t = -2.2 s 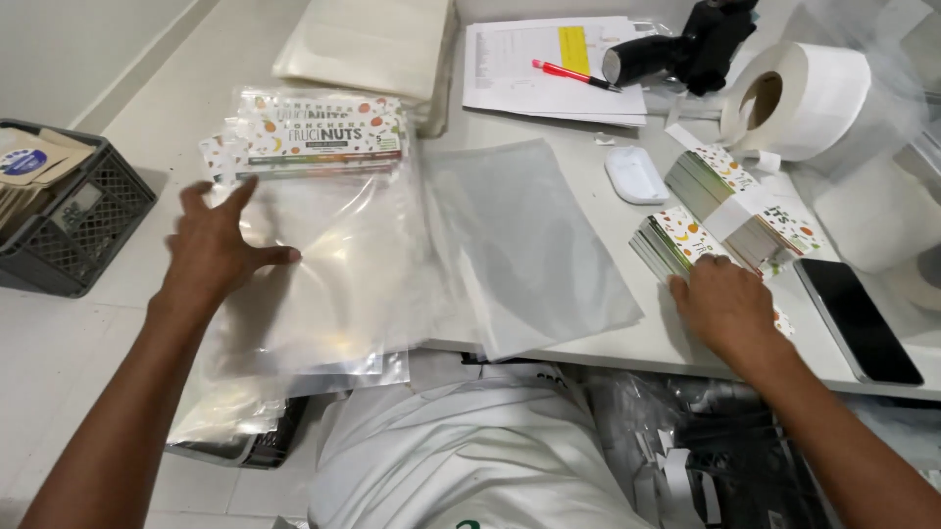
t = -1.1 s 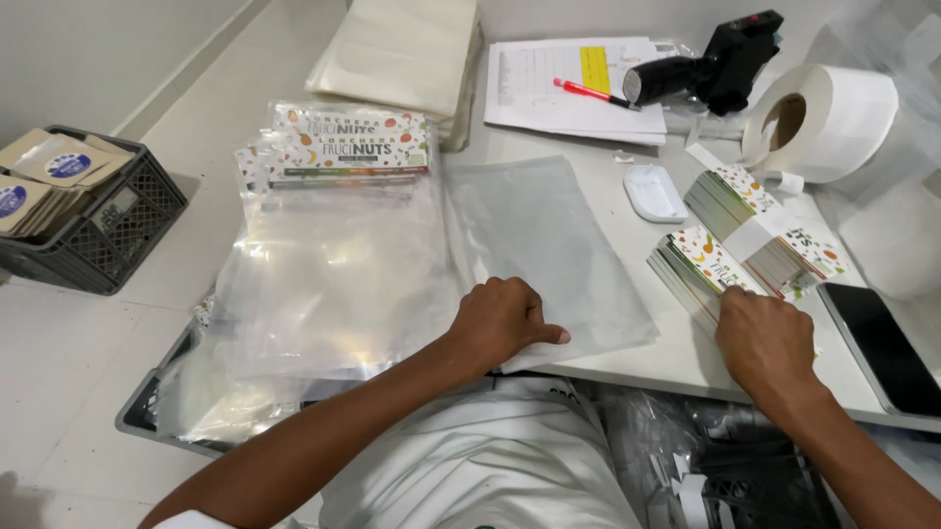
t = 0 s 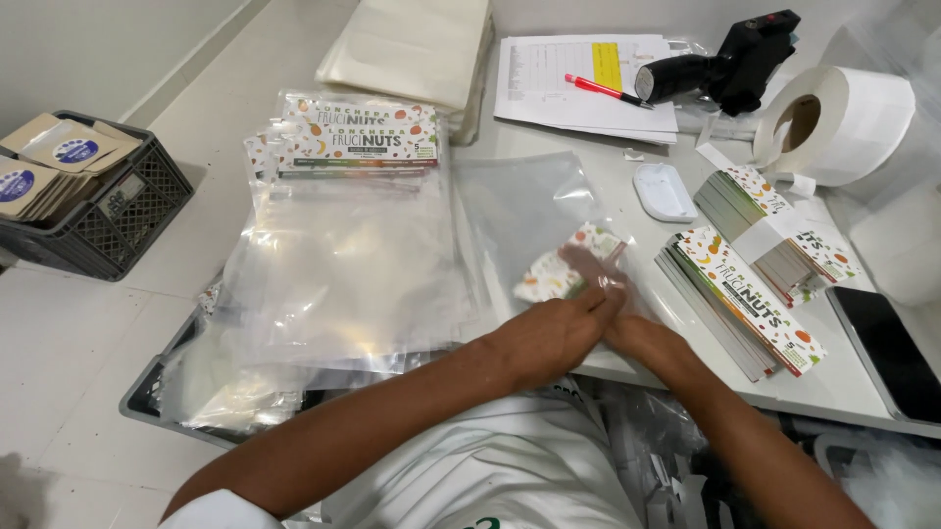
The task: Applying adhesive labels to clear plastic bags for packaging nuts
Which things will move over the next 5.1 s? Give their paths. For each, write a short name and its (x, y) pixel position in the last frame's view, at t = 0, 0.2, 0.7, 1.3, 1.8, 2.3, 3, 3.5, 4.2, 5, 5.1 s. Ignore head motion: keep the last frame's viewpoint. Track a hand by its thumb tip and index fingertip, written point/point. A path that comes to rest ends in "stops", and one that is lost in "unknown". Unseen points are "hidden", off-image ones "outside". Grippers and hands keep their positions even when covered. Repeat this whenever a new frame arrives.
clear plastic bag: (547, 247) (564, 262) (558, 265) (369, 246) (353, 242) (353, 242) (353, 242) (353, 242) hidden hidden hidden
FruciNuts label card: (568, 264) (554, 204) (541, 202) (362, 136) (356, 146) (356, 146) (356, 146) (356, 146) hidden hidden hidden
clear plastic bag: hidden hidden hidden (553, 256) (553, 256) (557, 257) (551, 252) (558, 273) (393, 242) (364, 245) (364, 245)
FruciNuts label card: (750, 297) (750, 297) (750, 297) (750, 297) (750, 297) (743, 292) (574, 271) (539, 211) (395, 127) (380, 142) (380, 142)
left hand: (588, 328)/(609, 309) (606, 343)/(636, 320) (617, 355)/(604, 280) (339, 251)/(320, 168) (538, 364)/(532, 312) (525, 356)/(537, 368) (581, 331)/(605, 309) (609, 355)/(619, 334) (382, 246)/(353, 163) (541, 372)/(541, 373) (512, 366)/(534, 380)
right hand: (582, 306)/(571, 265) (559, 278)/(566, 227) (519, 232)/(558, 206) (667, 301)/(679, 277) (751, 329)/(742, 319) (758, 301)/(756, 300) (599, 308)/(583, 295) (532, 235)/(553, 216) (559, 370)/(540, 346) (756, 333)/(747, 308) (760, 330)/(745, 323)

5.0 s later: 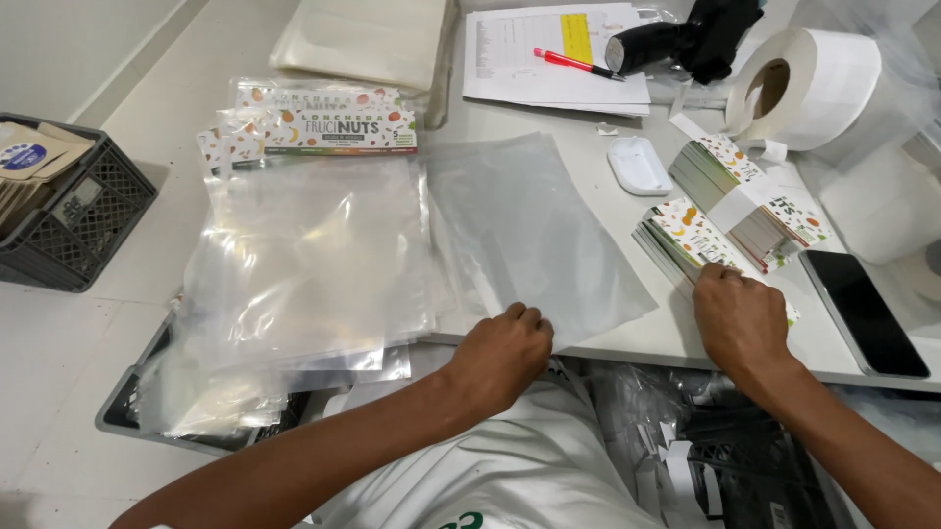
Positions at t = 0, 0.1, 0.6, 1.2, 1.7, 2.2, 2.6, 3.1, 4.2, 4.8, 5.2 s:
clear plastic bag: (538, 240) (538, 240) (539, 231) (536, 229) (534, 232) (534, 239) (534, 237) (540, 257) (335, 227) (261, 288) (261, 288)
FruciNuts label card: (720, 257) (720, 257) (722, 254) (713, 258) (611, 383) (615, 370) (553, 249) (512, 189) (328, 124) (312, 187) (312, 187)
left hand: (525, 356)/(524, 357) (495, 352)/(518, 365) (518, 357)/(553, 323) (516, 344)/(538, 319) (538, 315)/(530, 326) (560, 330)/(547, 320) (576, 316)/(603, 286) (579, 330)/(605, 309) (291, 248)/(232, 177) (503, 370)/(530, 375) (559, 347)/(534, 338)
right hand: (734, 301)/(725, 277) (738, 299)/(723, 293) (730, 279)/(727, 295) (739, 287)/(726, 257) (629, 375)/(588, 363) (632, 359)/(592, 350) (558, 270)/(548, 233) (507, 212)/(512, 189) (720, 289)/(731, 303) (727, 277)/(731, 293) (714, 277)/(719, 276)

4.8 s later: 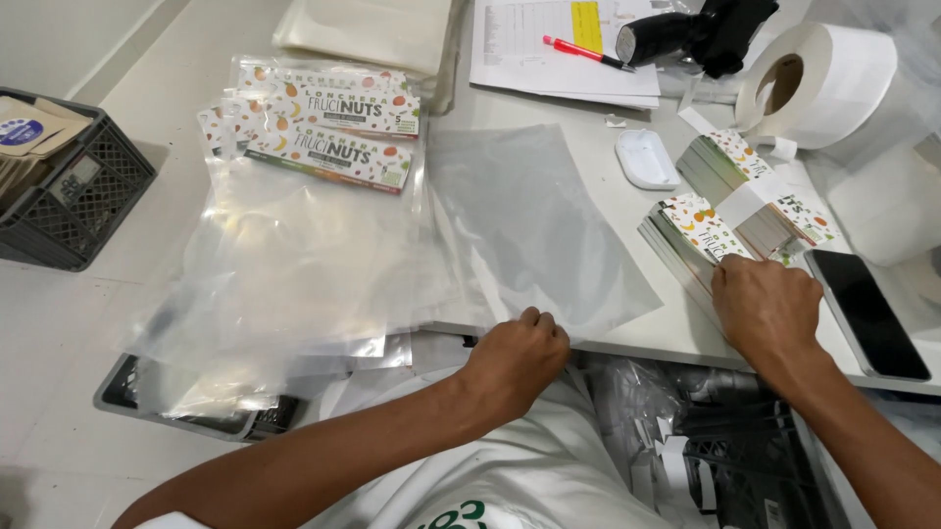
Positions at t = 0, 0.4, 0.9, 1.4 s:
FruciNuts label card: (720, 250) (719, 257) (661, 398) (561, 258)
left hand: (505, 363)/(533, 368) (563, 341)/(539, 331) (579, 317)/(535, 312) (578, 319)/(610, 288)
right hand: (733, 277)/(736, 293) (720, 275)/(725, 275) (676, 374)/(640, 361) (573, 263)/(568, 255)

